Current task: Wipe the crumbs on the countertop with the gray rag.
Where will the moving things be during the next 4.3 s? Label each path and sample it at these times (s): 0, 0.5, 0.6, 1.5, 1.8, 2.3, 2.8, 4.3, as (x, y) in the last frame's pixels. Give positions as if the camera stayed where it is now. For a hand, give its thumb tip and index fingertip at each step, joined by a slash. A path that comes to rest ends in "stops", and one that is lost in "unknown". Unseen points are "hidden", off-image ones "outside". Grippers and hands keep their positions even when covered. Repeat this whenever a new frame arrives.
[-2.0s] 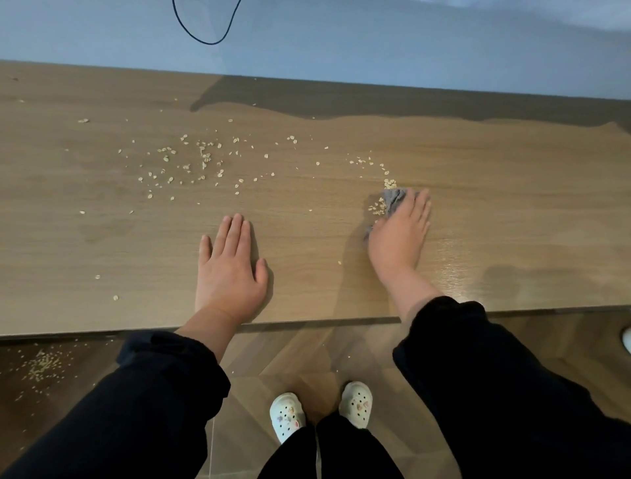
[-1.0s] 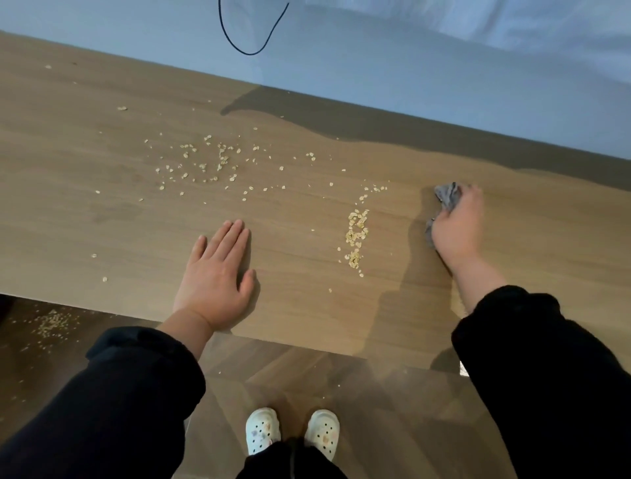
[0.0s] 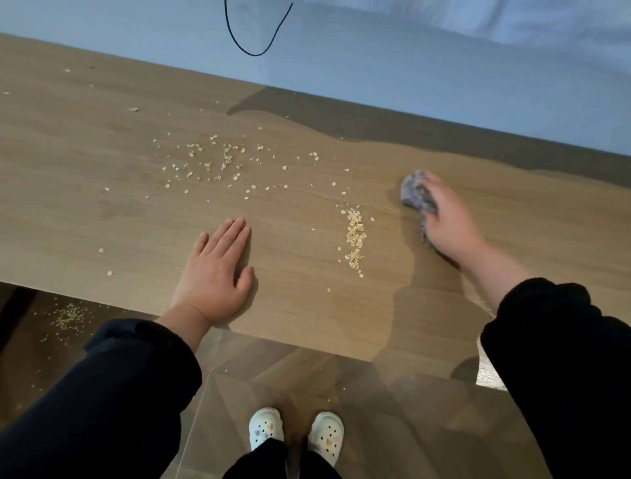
gray rag: (417, 196) (407, 232) (444, 224) (348, 192) (392, 184) (432, 229) (395, 241) (308, 282)
pile of oat crumbs: (355, 235) (355, 235) (355, 235) (348, 238) (283, 246) stops
left hand: (249, 264)/(245, 225) (249, 264)/(245, 225) (249, 265)/(245, 227) (249, 265)/(246, 227) (248, 265)/(246, 227) (248, 265)/(246, 228) (227, 268)/(233, 231) (198, 263)/(216, 232)
right hand: (428, 211)/(417, 179) (416, 259)/(423, 216) (444, 247)/(462, 215) (368, 204)/(345, 179) (400, 199)/(392, 169) (439, 252)/(442, 218) (394, 269)/(406, 228) (303, 314)/(324, 272)

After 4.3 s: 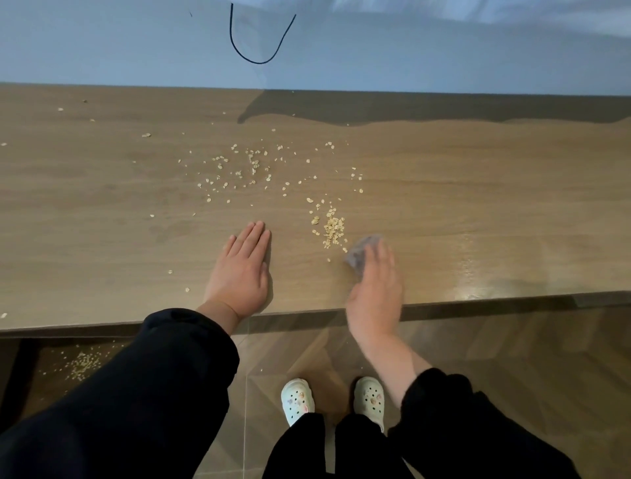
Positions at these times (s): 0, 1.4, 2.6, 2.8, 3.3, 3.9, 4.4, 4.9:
gray rag: (361, 254) (392, 169) (359, 107) (306, 136) (319, 96) (304, 97) (305, 129) (275, 136)
left hand: (266, 261)/(264, 232) (279, 243)/(256, 212) (276, 243)/(255, 215) stops
right hand: (363, 282)/(373, 242) (403, 187)/(401, 154) (368, 121)/(363, 101) (321, 145)/(301, 128) (329, 106)/(325, 89) (312, 109)/(309, 90) (318, 129)/(294, 117) (289, 129)/(262, 122)

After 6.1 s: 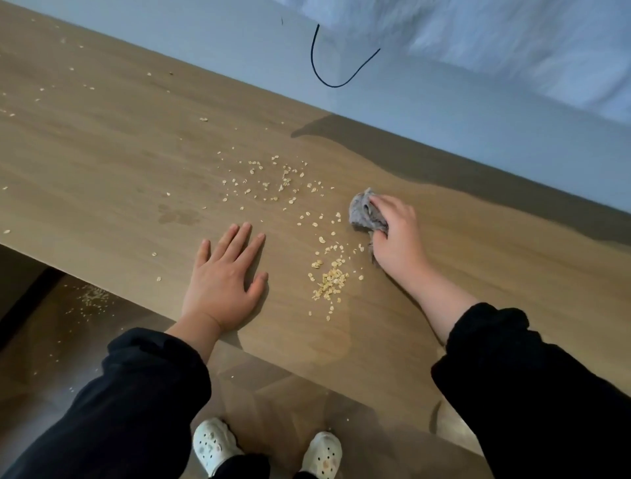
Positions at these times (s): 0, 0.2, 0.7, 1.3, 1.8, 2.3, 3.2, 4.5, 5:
gray rag: (366, 214) (444, 212) (379, 207) (424, 217) (381, 214) (364, 241) (443, 299) (377, 308) (357, 250)
left hand: (263, 269)/(260, 230) (263, 269)/(260, 230) (262, 269)/(260, 230) (263, 269)/(260, 231) (264, 269)/(259, 231) (263, 270)/(259, 232) (260, 275)/(262, 237) (231, 289)/(252, 249) (231, 289)/(251, 253)
right hand: (382, 231)/(372, 196) (448, 219)/(459, 186) (381, 215)/(394, 192) (428, 209)/(433, 191) (388, 213)/(381, 187) (370, 249)/(375, 220) (450, 314)/(455, 286) (366, 327)/(407, 303) (358, 270)/(377, 232)

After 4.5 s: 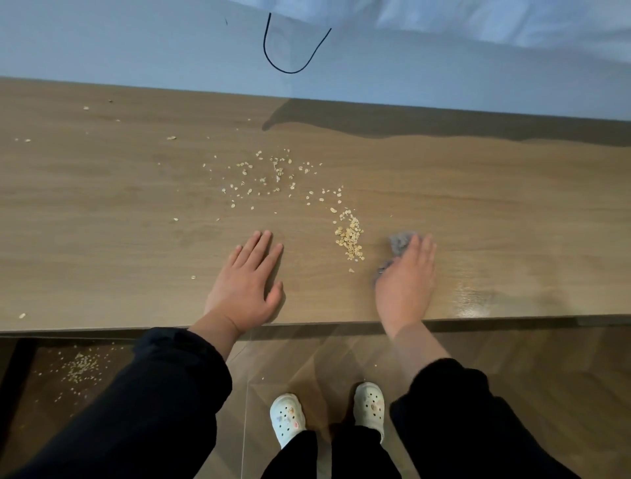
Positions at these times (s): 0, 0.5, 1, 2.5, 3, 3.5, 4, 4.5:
gray rag: (398, 247) (363, 208) (361, 215) (333, 220) (360, 241) (369, 227) (322, 207) (333, 212)
pile of oat crumbs: (350, 236) (349, 236) (349, 235) (316, 243) (324, 243) stops
left hand: (280, 278)/(278, 240) (279, 279)/(277, 245) (276, 279)/(270, 243) (274, 277)/(266, 239) (188, 274)/(188, 237) (167, 263)/(163, 225) (168, 259)/(154, 222) (171, 260)/(156, 222)
right hand: (397, 265)/(420, 233) (370, 225)/(374, 188) (360, 233)/(375, 193) (358, 233)/(338, 195) (361, 257)/(378, 229) (366, 246)/(387, 214) (338, 215)/(325, 184) (347, 222)/(336, 190)

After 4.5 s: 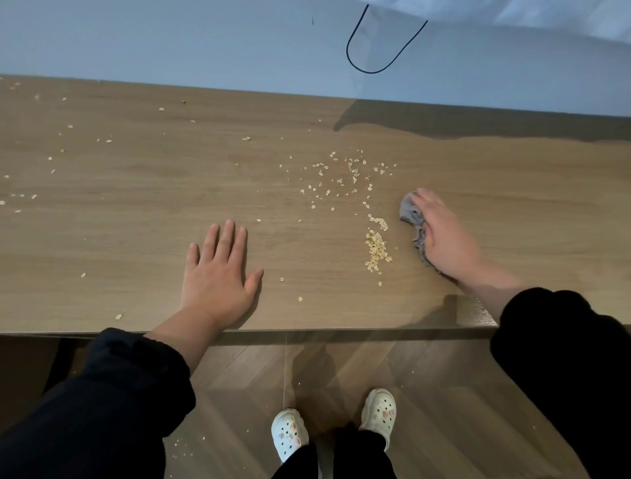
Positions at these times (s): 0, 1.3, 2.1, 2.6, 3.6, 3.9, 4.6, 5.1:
gray rag: (412, 214) (425, 265) (387, 272) (369, 242) (381, 222) (386, 226) (355, 183) (339, 159)
pile of oat crumbs: (377, 248) (377, 248) (377, 248) (350, 248) (328, 253) stops
left hand: (258, 262)/(239, 223) (253, 271)/(238, 231) (252, 272)/(238, 230) (252, 272)/(239, 230) (247, 268)/(240, 230) (243, 267)/(240, 230) (239, 265)/(226, 232) (239, 266)/(227, 232)
right hand: (429, 224)/(416, 191) (426, 286)/(448, 245) (388, 285)/(404, 250) (363, 259)/(396, 230) (382, 240)/(400, 202) (394, 240)/(400, 198) (369, 194)/(361, 159) (350, 175)/(334, 151)

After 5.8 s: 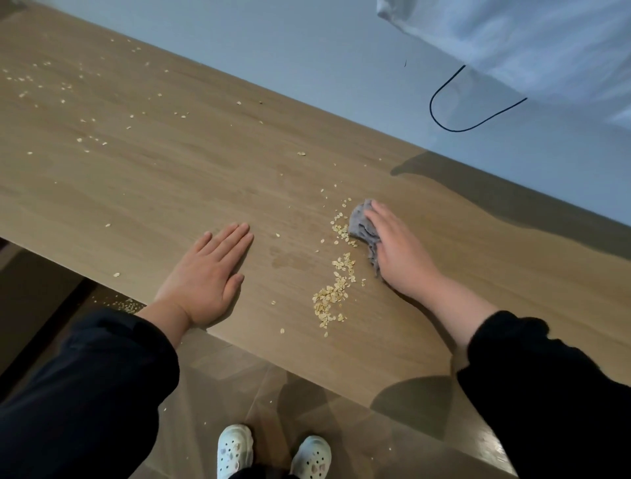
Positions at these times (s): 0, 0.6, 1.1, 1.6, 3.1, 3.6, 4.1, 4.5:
gray rag: (363, 226) (381, 154) (383, 156) (323, 191) (401, 248) (354, 258) (364, 262) (408, 311)
right hand: (382, 240)/(368, 201) (383, 175)/(396, 142) (397, 165)/(391, 142) (348, 200)/(321, 179) (396, 261)/(397, 222) (361, 266)/(368, 232) (368, 274)/(386, 243) (404, 327)/(431, 303)

